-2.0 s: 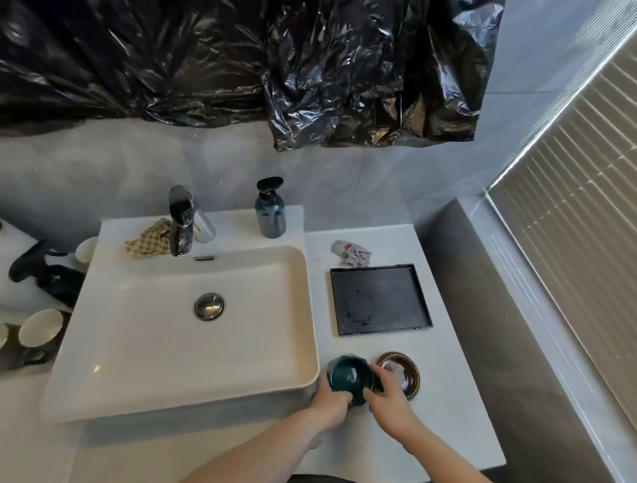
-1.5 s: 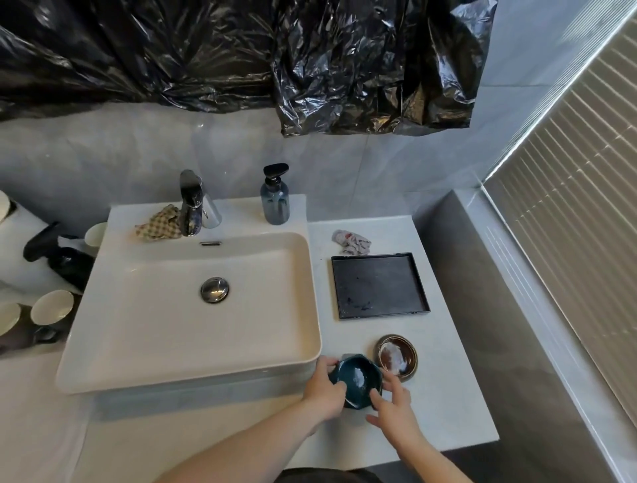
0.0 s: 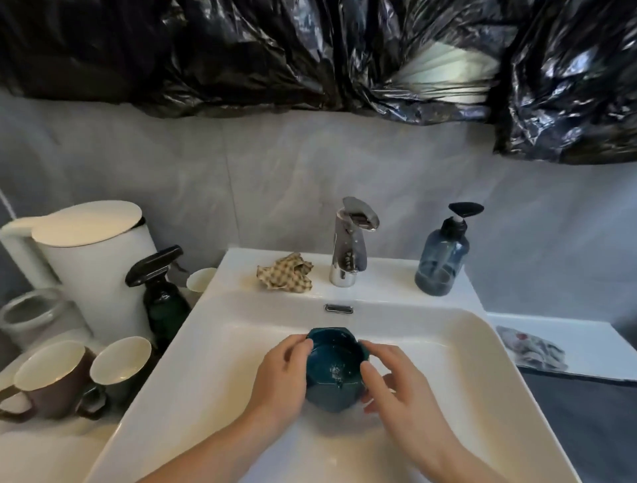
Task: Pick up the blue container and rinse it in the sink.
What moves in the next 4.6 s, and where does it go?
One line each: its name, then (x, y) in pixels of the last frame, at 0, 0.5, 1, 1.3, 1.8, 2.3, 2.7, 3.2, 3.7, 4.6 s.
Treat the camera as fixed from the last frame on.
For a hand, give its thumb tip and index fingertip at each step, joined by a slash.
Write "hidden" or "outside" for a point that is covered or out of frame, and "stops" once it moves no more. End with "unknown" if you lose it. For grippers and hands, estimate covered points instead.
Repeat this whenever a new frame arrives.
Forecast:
dark teal faceted container: (334, 368) (334, 365) (335, 324) (337, 329) (341, 335) (343, 333) (349, 337) (347, 345) (344, 348) (344, 349)
left hand: (304, 339)/(324, 345) (305, 331)/(318, 350) (307, 293)/(316, 302) (307, 297)/(319, 310) (311, 302)/(322, 320) (310, 305)/(318, 322) (308, 308)/(320, 314) (318, 324)/(330, 338) (308, 327)/(320, 344) (306, 334)/(317, 339)
right hand: (363, 360)/(356, 340) (366, 366)/(359, 344) (398, 251)/(407, 226) (370, 224)/(366, 209) (371, 208)/(368, 199) (398, 279)/(401, 265) (379, 326)/(363, 344) (378, 336)/(369, 359) (374, 332)/(364, 356) (373, 335)/(362, 357)

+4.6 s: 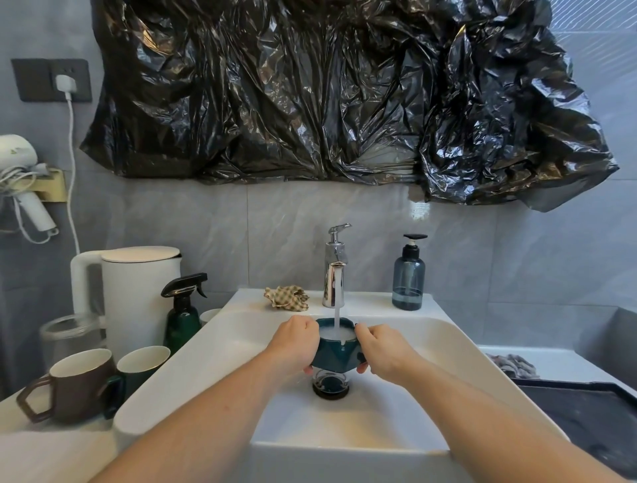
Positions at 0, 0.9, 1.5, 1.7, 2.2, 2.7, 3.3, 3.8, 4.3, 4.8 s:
dark teal faceted container: (336, 346) (338, 345) (338, 340) (339, 336) (340, 333) (340, 333) (334, 325) (338, 338) (331, 330) (336, 334)
left hand: (304, 332)/(314, 341) (307, 326)/(317, 343) (311, 325)/(327, 332) (311, 322)/(334, 322) (312, 319)/(337, 311) (315, 316)/(337, 307) (306, 305)/(315, 318) (312, 319)/(315, 344) (303, 308)/(301, 336) (307, 311)/(312, 334)
right hand: (358, 322)/(352, 348) (360, 320)/(355, 345) (364, 320)/(356, 345) (364, 317)/(352, 333) (360, 319)/(349, 316) (362, 319)/(355, 316) (352, 302)/(347, 321) (359, 314)/(353, 333) (354, 306)/(350, 320) (359, 315)/(355, 341)

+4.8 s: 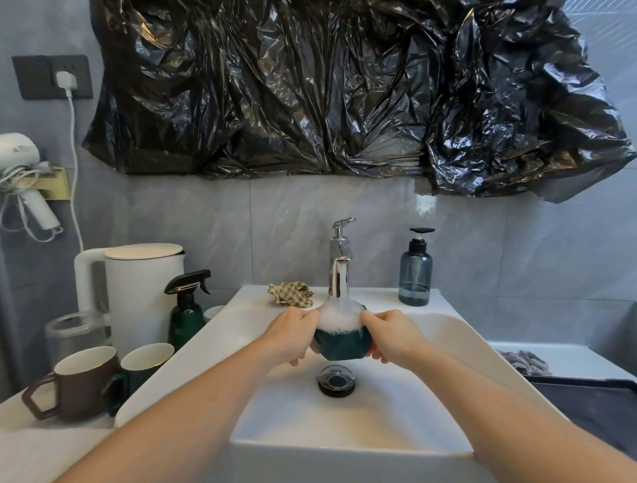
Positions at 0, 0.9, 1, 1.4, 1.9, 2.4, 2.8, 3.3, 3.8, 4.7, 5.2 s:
dark teal faceted container: (341, 331) (340, 324) (341, 328) (336, 329) (328, 319) (331, 322) (337, 327) (337, 323) (337, 328) stops
left hand: (312, 307)/(317, 330) (320, 310)/(333, 303) (318, 315)/(331, 302) (314, 321)/(323, 310) (311, 303)/(313, 300) (328, 310)/(322, 308) (321, 312)/(324, 303) (308, 296)/(325, 303) (306, 299)/(322, 306) (315, 301)/(322, 310) (313, 306)/(322, 311)
right hand: (365, 311)/(361, 338) (360, 326)/(361, 313) (358, 330)/(358, 315) (353, 332)/(351, 305) (342, 320)/(346, 302) (345, 328)/(343, 299) (352, 309)/(345, 309) (361, 299)/(351, 333) (358, 304)/(349, 329) (359, 319)/(353, 338) (356, 310)/(350, 329)

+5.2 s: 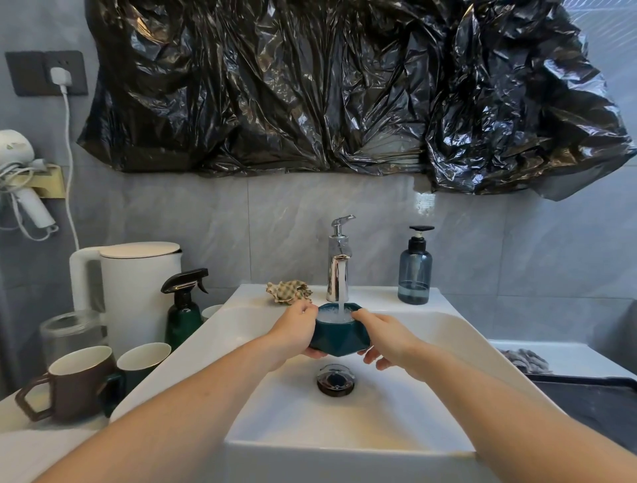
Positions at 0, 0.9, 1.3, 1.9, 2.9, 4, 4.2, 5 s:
left hand: (312, 305)/(320, 309) (318, 305)/(319, 314) (318, 307)/(319, 314) (324, 309)/(320, 313) (309, 320)/(315, 315) (360, 345)/(335, 307) (352, 345)/(327, 309) (342, 324)/(318, 294)
right hand: (356, 309)/(349, 327) (360, 314)/(350, 332) (361, 312)/(354, 332) (361, 310)/(350, 322) (350, 309)/(336, 295) (372, 312)/(363, 322) (367, 304)/(358, 320) (369, 301)/(361, 321)

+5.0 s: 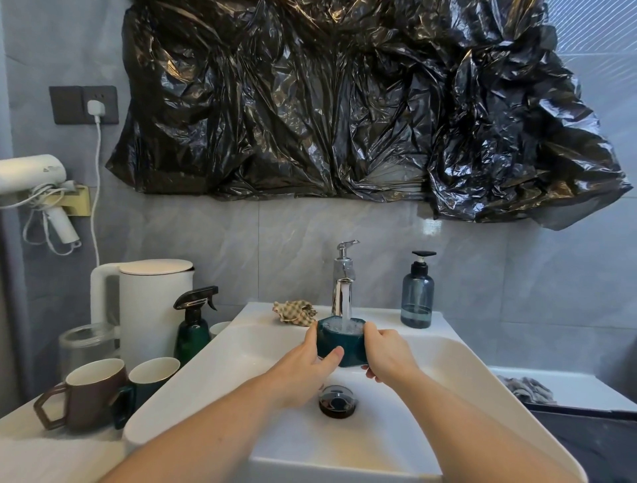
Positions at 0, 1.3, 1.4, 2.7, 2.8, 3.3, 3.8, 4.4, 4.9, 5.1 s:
dark teal faceted container: (342, 341) (343, 341) (342, 341) (339, 341) (339, 341) (340, 342) (340, 343) (345, 349) (341, 357) (337, 361)
left hand: (344, 345)/(322, 315) (334, 340)/(326, 319) (333, 339)/(325, 318) (331, 333)/(323, 315) (330, 333)/(323, 316) (328, 331)/(329, 318) (327, 326)/(326, 318) (333, 339)/(332, 349) (330, 340)/(330, 332) (323, 350)/(331, 344)
right hand: (371, 323)/(363, 343) (369, 325)/(360, 347) (369, 324)/(359, 348) (360, 333)/(356, 346) (362, 330)/(355, 343) (360, 333)/(351, 345) (347, 331)/(341, 349) (356, 329)/(355, 340) (353, 336)/(349, 346) (352, 343)/(343, 350)

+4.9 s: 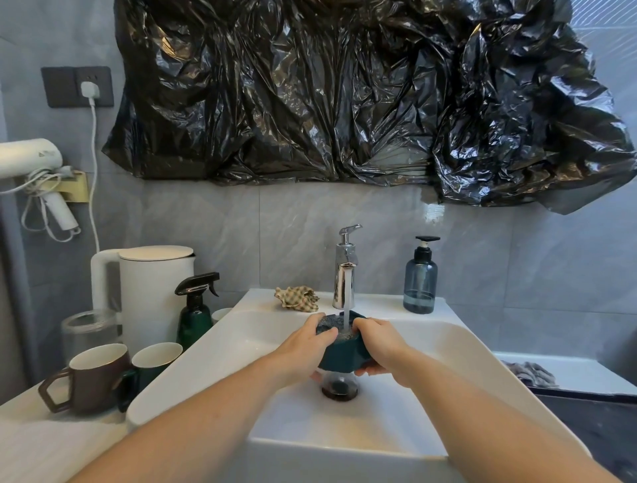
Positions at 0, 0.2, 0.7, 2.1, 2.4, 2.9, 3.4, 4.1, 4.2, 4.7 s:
dark teal faceted container: (343, 342) (339, 345) (334, 352) (338, 339) (343, 319) (349, 332) (345, 339) (345, 328) stops
left hand: (333, 325)/(332, 317) (325, 335)/(333, 329) (314, 342)/(322, 352) (324, 326)/(325, 315) (329, 310)/(328, 306) (337, 334)/(340, 311) (331, 329)/(343, 313) (328, 312)/(332, 304) (331, 311)/(333, 304) (334, 312)/(339, 312)
right hand: (356, 321)/(351, 331) (354, 327)/(345, 335) (351, 335)/(338, 331) (351, 335)/(342, 319) (357, 326)/(351, 306) (371, 333)/(362, 320) (356, 334)/(349, 320) (356, 326)/(356, 315) (358, 328)/(356, 316) (359, 319)/(347, 306)

